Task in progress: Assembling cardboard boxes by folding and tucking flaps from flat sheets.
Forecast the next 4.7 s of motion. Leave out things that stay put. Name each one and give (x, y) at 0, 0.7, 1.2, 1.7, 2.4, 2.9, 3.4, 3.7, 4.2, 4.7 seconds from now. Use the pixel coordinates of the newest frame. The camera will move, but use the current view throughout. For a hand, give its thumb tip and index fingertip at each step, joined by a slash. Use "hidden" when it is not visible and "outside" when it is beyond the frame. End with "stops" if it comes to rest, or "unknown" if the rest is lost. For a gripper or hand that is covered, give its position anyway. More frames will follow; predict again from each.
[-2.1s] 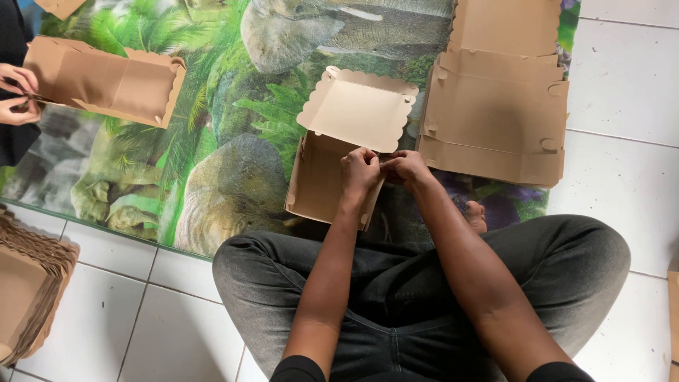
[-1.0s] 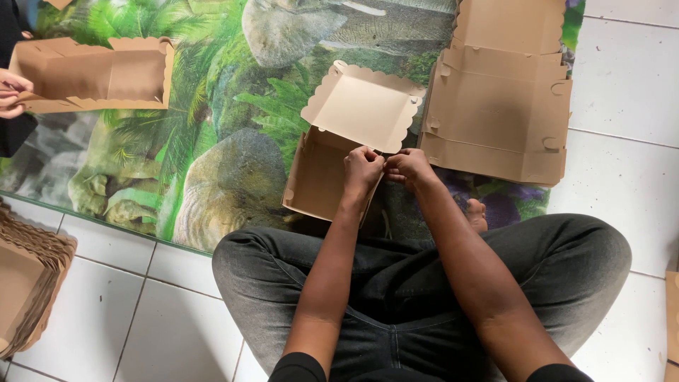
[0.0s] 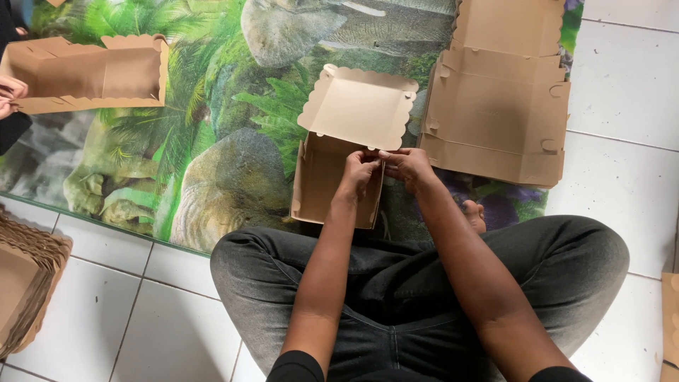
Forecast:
left hand: (384, 158)/(382, 152) (369, 171)/(364, 165) (301, 147)/(286, 150) (326, 170)/(306, 154) (312, 173)/(307, 164) (318, 171)/(311, 165) (313, 174)/(309, 166) (312, 173)/(312, 167) (319, 165)/(313, 164) (317, 166)/(318, 173)
right hand: (377, 152)/(383, 151) (392, 154)/(389, 148) (386, 160)/(399, 153) (323, 172)/(324, 167) (324, 165)/(323, 161) (321, 166)/(321, 161) (317, 170)/(314, 165) (313, 173)/(313, 165) (320, 170)/(327, 170) (331, 171)/(340, 172)

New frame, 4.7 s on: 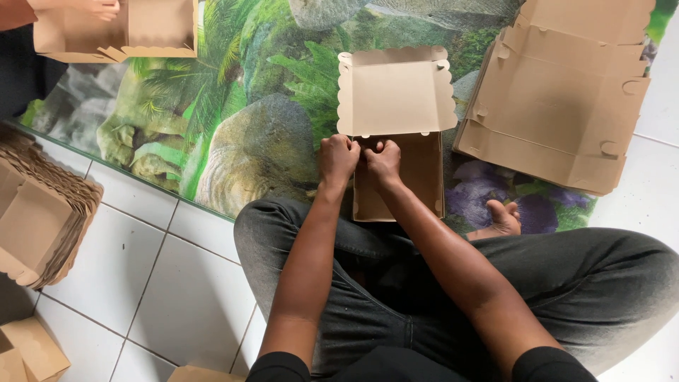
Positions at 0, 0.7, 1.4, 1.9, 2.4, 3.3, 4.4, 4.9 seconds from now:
brown cardboard box with scalloped lid: (397, 134) (399, 133) (406, 112) (398, 123) (405, 121) (406, 124) (394, 119) (400, 123)
left hand: (355, 144)/(355, 151) (368, 120)/(336, 137) (357, 78)/(341, 53) (337, 64)/(323, 61) (351, 72)/(354, 76) (353, 67)/(355, 70) (455, 47)/(439, 39) (439, 72)/(441, 68)
right hand: (367, 151)/(377, 152) (391, 140)/(394, 141) (460, 59)/(497, 31) (467, 52)/(493, 41) (462, 50)/(483, 50) (465, 48)/(467, 52) (455, 58)/(470, 32) (451, 59)/(471, 29)

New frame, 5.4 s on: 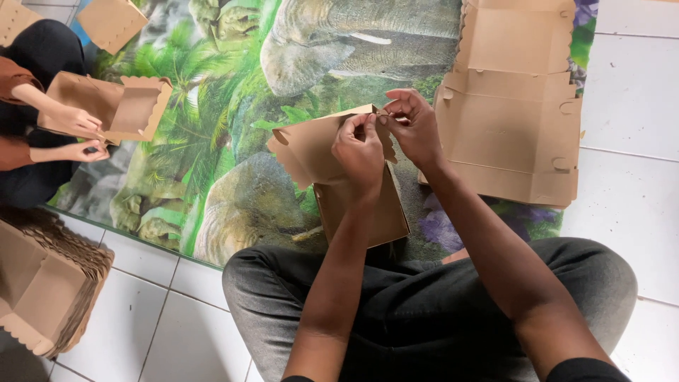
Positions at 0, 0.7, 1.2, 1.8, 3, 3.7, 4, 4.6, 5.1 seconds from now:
left hand: (372, 115)/(369, 118) (368, 122)/(374, 127) (374, 122)/(375, 121) (370, 129)/(376, 125) (370, 129)/(377, 131) (291, 171)/(265, 158) (284, 162)/(276, 153) (276, 159)/(267, 149) (274, 159)/(262, 148)
right hand: (378, 118)/(387, 94) (378, 122)/(387, 94) (379, 123)/(390, 96) (383, 121)/(405, 99) (378, 128)/(376, 114) (389, 121)/(381, 114) (345, 140)/(347, 133) (276, 159)/(280, 150) (287, 156)/(287, 153)

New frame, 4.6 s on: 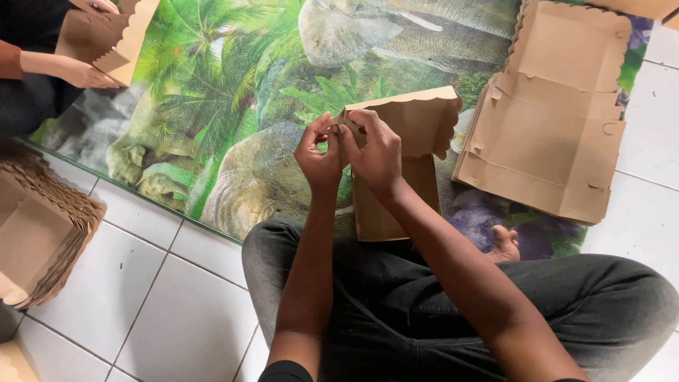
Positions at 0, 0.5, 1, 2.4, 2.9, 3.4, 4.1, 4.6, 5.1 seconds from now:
left hand: (335, 127)/(328, 115) (332, 127)/(323, 112) (344, 127)/(328, 113) (345, 128)/(334, 121) (348, 130)/(335, 123) (348, 127)/(333, 119) (350, 130)/(336, 118) (351, 133)/(334, 119) (361, 131)/(341, 116)
right hand: (341, 127)/(349, 118) (352, 126)/(356, 122) (349, 130)/(358, 124) (340, 137)/(347, 124) (345, 131)/(347, 128) (349, 130)/(351, 126) (355, 125)/(363, 121) (358, 125)/(356, 123) (354, 129)/(354, 125)

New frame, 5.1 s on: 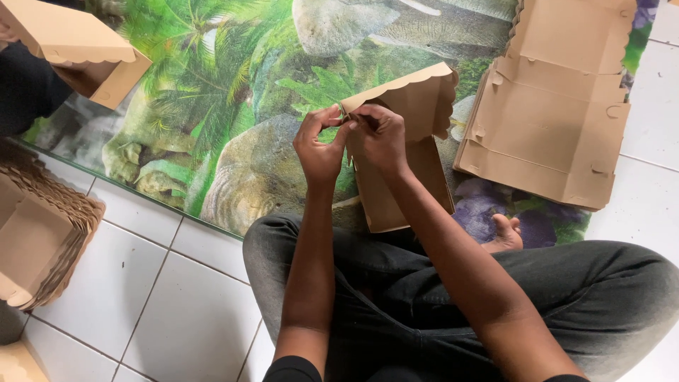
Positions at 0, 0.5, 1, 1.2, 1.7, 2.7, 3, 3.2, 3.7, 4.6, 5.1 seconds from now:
brown cardboard box with scalloped lid: (403, 144) (401, 143) (399, 153) (403, 155) (399, 161) (397, 170) (398, 173) (402, 177) (402, 175) stops
left hand: (357, 122)/(337, 107) (346, 121)/(344, 121) (339, 120)/(343, 130) (348, 121)/(349, 131) (360, 132)/(334, 122) (354, 153)/(354, 154) (357, 152)/(355, 154) (360, 147)/(355, 135) (336, 159)/(346, 164) (366, 186)/(360, 197) (366, 187)/(358, 192)
right hand: (350, 120)/(350, 115) (353, 117)/(354, 115) (447, 132)/(460, 120) (463, 103)/(460, 89) (446, 118)/(448, 106) (437, 138)/(436, 138) (434, 144)/(430, 134) (431, 152)/(431, 134) (459, 165)/(457, 140) (442, 187)/(443, 192) (433, 192)/(443, 194)

